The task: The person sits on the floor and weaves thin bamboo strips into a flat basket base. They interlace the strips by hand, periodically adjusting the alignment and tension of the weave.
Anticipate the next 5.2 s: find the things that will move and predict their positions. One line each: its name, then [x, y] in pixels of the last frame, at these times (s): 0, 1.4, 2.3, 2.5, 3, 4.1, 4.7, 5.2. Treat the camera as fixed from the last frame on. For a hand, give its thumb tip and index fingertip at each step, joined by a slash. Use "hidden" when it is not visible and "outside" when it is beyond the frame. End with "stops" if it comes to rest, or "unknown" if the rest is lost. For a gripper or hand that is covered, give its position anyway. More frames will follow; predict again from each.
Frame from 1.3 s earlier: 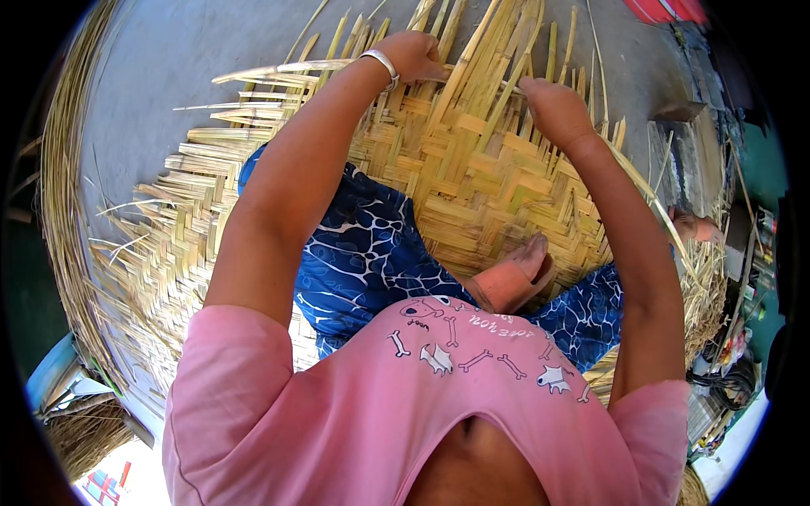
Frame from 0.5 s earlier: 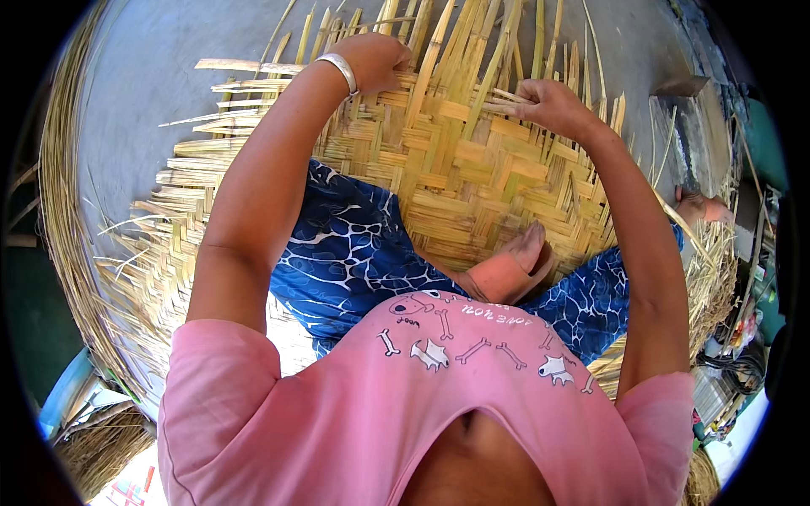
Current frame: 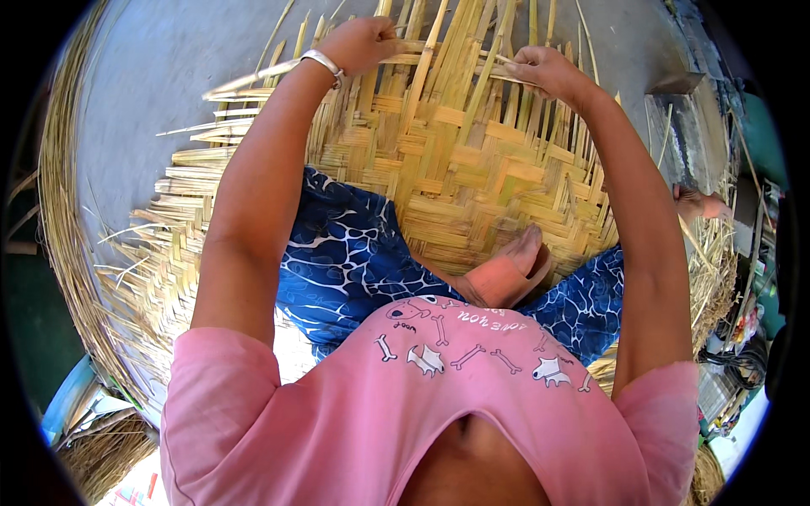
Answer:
flat bamboo weaving strip: [449, 57] [427, 95] [413, 77] [416, 76] [422, 75] [389, 72] [361, 80] [342, 74]
left hand: [404, 49]/[384, 45] [381, 84]/[369, 74] [371, 43]/[373, 39] [381, 54]/[376, 50] [404, 56]/[388, 52] [335, 48]/[336, 41] [299, 72]/[304, 60] [281, 57]/[290, 45]
right hand: [507, 68]/[522, 77] [486, 109]/[503, 110] [393, 67]/[405, 71] [401, 68]/[410, 72] [410, 66]/[417, 77] [400, 80]/[396, 68] [361, 85]/[361, 62] [328, 81]/[343, 73]

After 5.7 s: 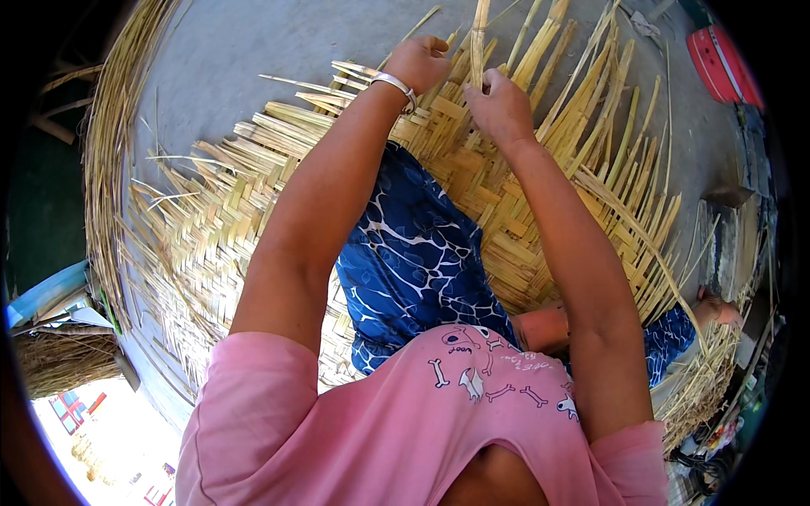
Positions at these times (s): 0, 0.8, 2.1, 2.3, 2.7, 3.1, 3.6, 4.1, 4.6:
flat bamboo weaving strip: [478, 91] [475, 94] [472, 107] [473, 108] [479, 106] [477, 108] stops
left hand: [446, 63]/[441, 50] [463, 64]/[456, 64] [433, 69]/[437, 62] [431, 65]/[440, 59] [440, 56]/[445, 51] [429, 67]/[430, 64] [426, 70]/[428, 66] [421, 78]/[418, 70] [422, 81]/[422, 77]
right hand: [468, 86]/[479, 88] [468, 89]/[478, 92] [460, 104]/[464, 94] stops

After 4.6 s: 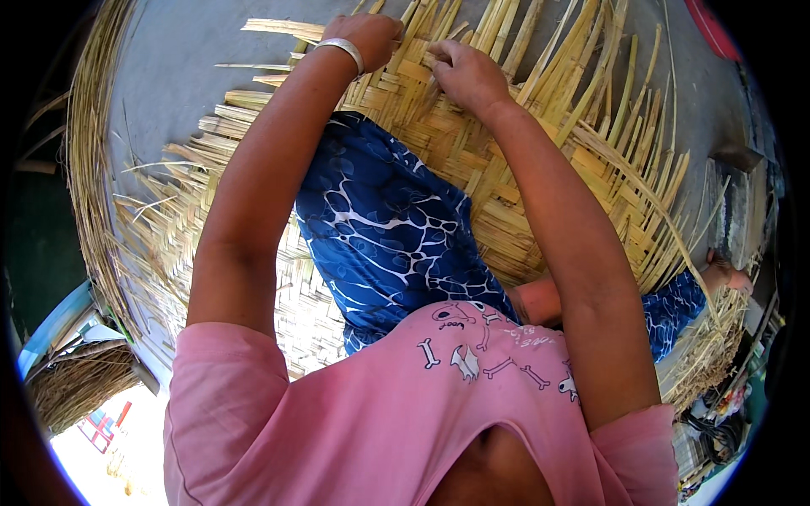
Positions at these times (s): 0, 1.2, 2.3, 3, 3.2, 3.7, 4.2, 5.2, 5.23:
flat bamboo weaving strip: [452, 68] [459, 75] [463, 78] [466, 81] [467, 82] [463, 84] stops
left hand: [390, 41]/[391, 37] [390, 46]/[378, 39] [388, 43]/[374, 38] [388, 35]/[375, 31] [388, 34]/[375, 31] [383, 29]/[371, 29] [375, 27]/[369, 29] stops
right hand: [437, 63]/[434, 51] [433, 82]/[429, 77] [433, 86]/[430, 77] [432, 89]/[429, 77] [433, 89]/[429, 78] [432, 89]/[429, 75] [428, 90]/[426, 74] [433, 91]/[433, 77] [433, 91]/[433, 77]

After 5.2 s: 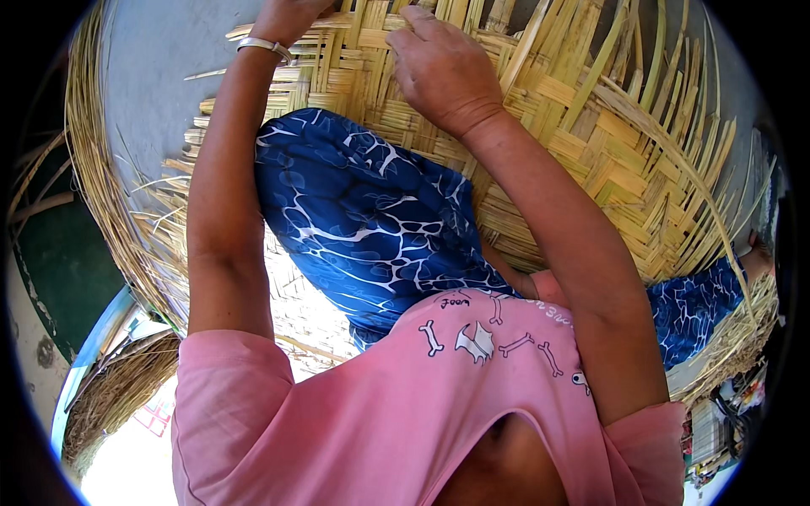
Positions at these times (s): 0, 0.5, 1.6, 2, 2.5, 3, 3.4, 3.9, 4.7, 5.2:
flat bamboo weaving strip: [458, 38] [460, 37] [511, 39] stops
long bent bamboo strip: [676, 157] [676, 157] [676, 157] [704, 187] [723, 210] [736, 254] [736, 259] [715, 265] [718, 283] [710, 288]
left hand: outside/[331, 5] [347, 2]/[331, 11] [378, 25]/outside [384, 51]/[402, 21] [682, 136]/[680, 112] [735, 237]/[723, 224] [718, 242]/[709, 229] [719, 222]/[708, 213] [714, 229]/[704, 231] [714, 230]/[706, 224]
right hand: [407, 57]/[403, 41] [406, 57]/[402, 41] [457, 132]/[445, 107] [701, 166]/[691, 154] [721, 194]/[715, 186] [740, 253]/[736, 242] [744, 268]/[740, 254] [730, 276]/[731, 254] [733, 301]/[732, 280] [726, 292]/[727, 270]

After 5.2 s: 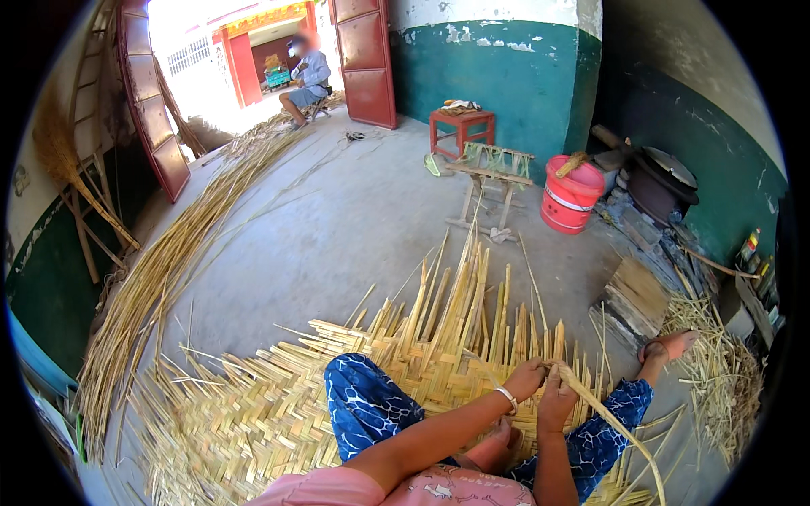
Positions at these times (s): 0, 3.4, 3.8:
long bent bamboo strip: [580, 390] [580, 434] [580, 434]
left hand: [548, 365]/[547, 369] [514, 455]/[530, 424] [519, 440]/[524, 421]

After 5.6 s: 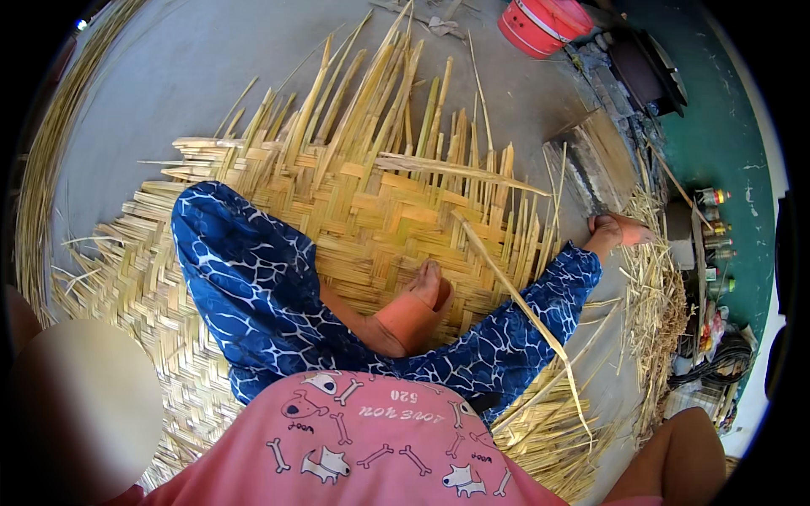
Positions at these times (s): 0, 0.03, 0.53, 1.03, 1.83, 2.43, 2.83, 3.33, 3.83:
flat bamboo weaving strip: [357, 158] [357, 158] [357, 158] [357, 158] [377, 165] [373, 168] stops
left hand: [437, 300]/[440, 283] [436, 299]/[440, 282] [483, 313]/[488, 275] unknown

